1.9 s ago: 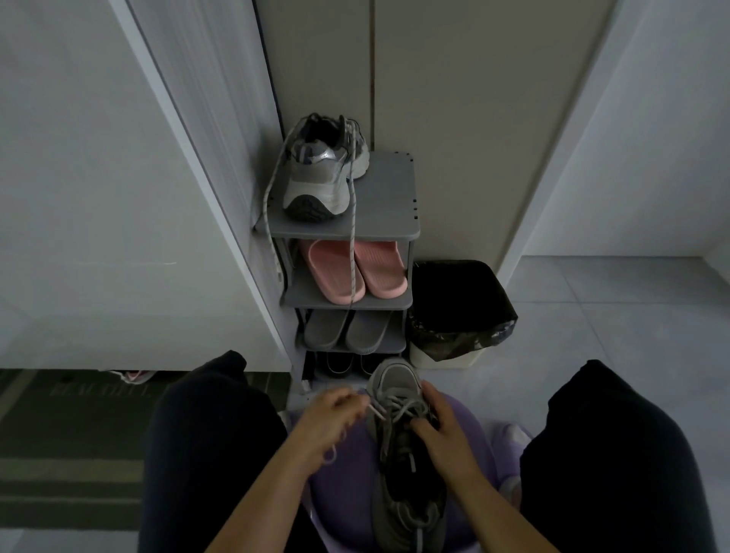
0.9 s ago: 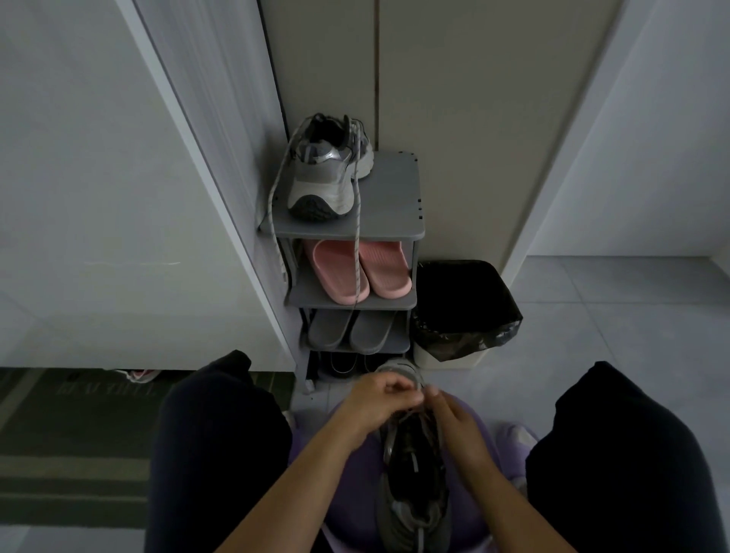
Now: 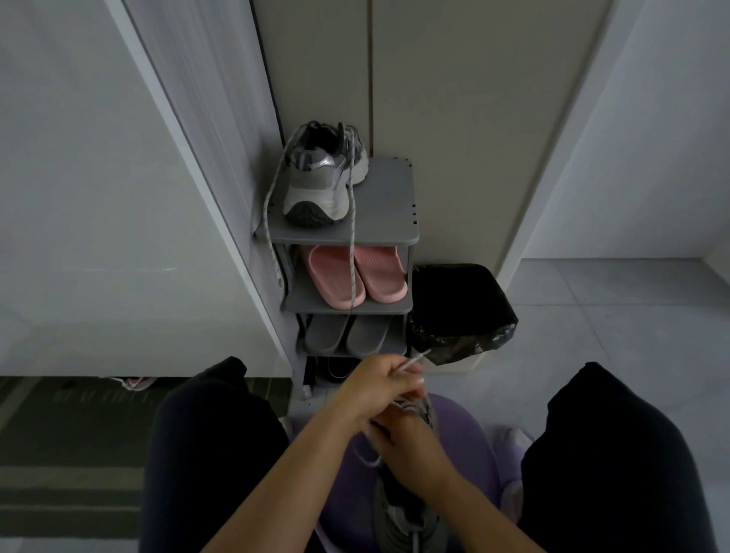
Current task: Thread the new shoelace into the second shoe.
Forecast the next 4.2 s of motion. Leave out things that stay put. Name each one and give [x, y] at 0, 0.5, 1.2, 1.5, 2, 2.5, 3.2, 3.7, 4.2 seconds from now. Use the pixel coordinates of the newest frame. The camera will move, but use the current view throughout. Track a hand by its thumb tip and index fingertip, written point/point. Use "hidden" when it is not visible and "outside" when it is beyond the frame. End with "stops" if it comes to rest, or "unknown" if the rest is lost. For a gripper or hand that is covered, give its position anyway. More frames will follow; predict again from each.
grey sneaker: [406, 485] [408, 463] [415, 466] [418, 466] [417, 466] [419, 468] [407, 465] stops
grey shoelace: [406, 401] [409, 409] [407, 408] [408, 407] [407, 407] [403, 402] [400, 417] stops
left hand: [422, 371]/[425, 372] [402, 408]/[399, 404] [412, 423]/[410, 425] [414, 431]/[411, 433] [413, 423]/[413, 427] [414, 417]/[411, 418] [412, 435]/[350, 390] [406, 427]/[377, 410] [404, 430]/[398, 410]
right hand: [363, 417]/[358, 418] [409, 434]/[419, 431] [431, 426]/[423, 426] [430, 426]/[422, 425] [434, 427]/[425, 424] [427, 424]/[421, 427] [443, 398]/[437, 411] [426, 410]/[424, 415] [415, 418]/[415, 422]

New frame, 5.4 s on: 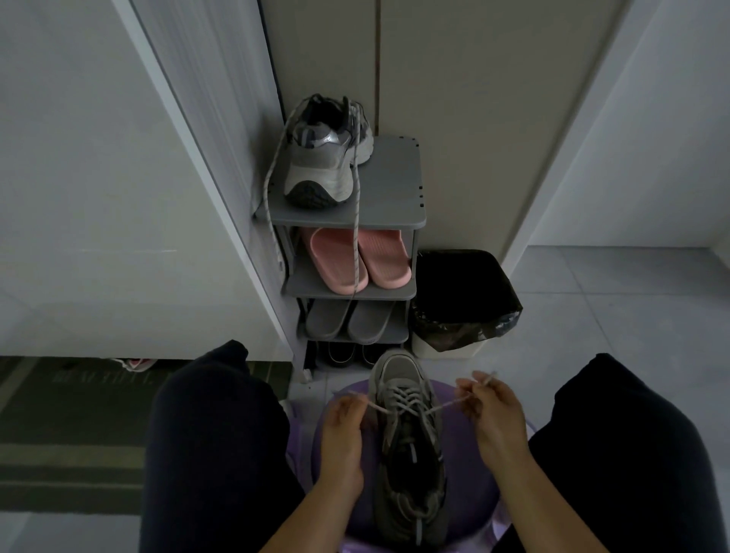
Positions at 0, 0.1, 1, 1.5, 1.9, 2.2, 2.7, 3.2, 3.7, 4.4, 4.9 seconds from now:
left hand: [362, 398]/[365, 400] [357, 388]/[351, 386] [418, 391]/[413, 390] [408, 396]/[398, 391] [388, 432]/[394, 417] [387, 434]/[392, 418] [363, 409]/[371, 409] [296, 351]/[303, 355] [309, 364]/[317, 375] [391, 392]/[385, 411] [428, 420]/[421, 433]
right hand: [474, 381]/[466, 370] [465, 378]/[452, 366] [418, 388]/[406, 381] [409, 405]/[407, 398] [403, 423]/[406, 417] [396, 431]/[399, 428] [415, 401]/[411, 395] [395, 429]/[436, 383] [412, 409]/[425, 384] [408, 419]/[420, 405] [432, 380]/[423, 381]

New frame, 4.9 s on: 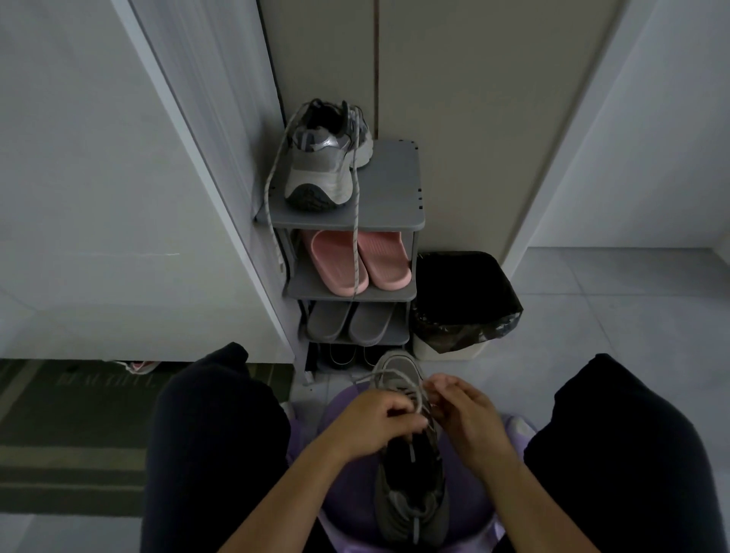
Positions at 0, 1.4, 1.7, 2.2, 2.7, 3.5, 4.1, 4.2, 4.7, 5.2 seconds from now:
grey shoelace: [411, 397] [408, 404] [408, 402] [405, 402] [408, 400] [407, 411] stops
left hand: [428, 420]/[420, 433] [393, 403]/[400, 400] [424, 424]/[420, 419] [420, 426]/[414, 422] [418, 414]/[416, 410] [386, 391]/[403, 387] [377, 391]/[400, 394] [375, 391]/[399, 395] [369, 396]/[378, 401] [384, 402]/[383, 432]
right hand: [432, 381]/[422, 382] [418, 429]/[427, 424] [431, 424]/[426, 425] [430, 422]/[427, 417] [427, 423]/[427, 420] [434, 401]/[431, 409] [449, 391]/[445, 399] [424, 410]/[421, 413] [426, 411]/[427, 415] [456, 394]/[456, 406]

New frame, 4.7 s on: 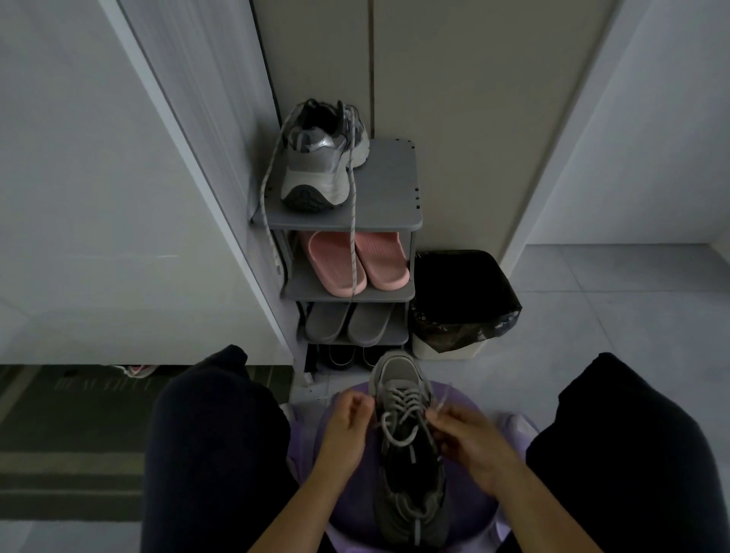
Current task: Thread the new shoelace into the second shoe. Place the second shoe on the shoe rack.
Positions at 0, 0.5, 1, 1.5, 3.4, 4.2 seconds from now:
grey sneaker: [408, 450] [409, 451] [410, 451] [408, 452] [413, 394] [393, 169]
grey shoelace: [403, 413] [407, 409] [408, 406] [404, 405] [411, 360] [393, 104]
left hand: [369, 397]/[377, 402] [383, 403]/[383, 433] [402, 414]/[389, 420] [395, 418]/[396, 398] [365, 428]/[387, 350] [380, 114]/[382, 101]
right hand: [426, 412]/[427, 416] [455, 394]/[456, 406] [434, 401]/[442, 411] [417, 416]/[415, 404] [413, 405]/[423, 359] [404, 100]/[402, 100]

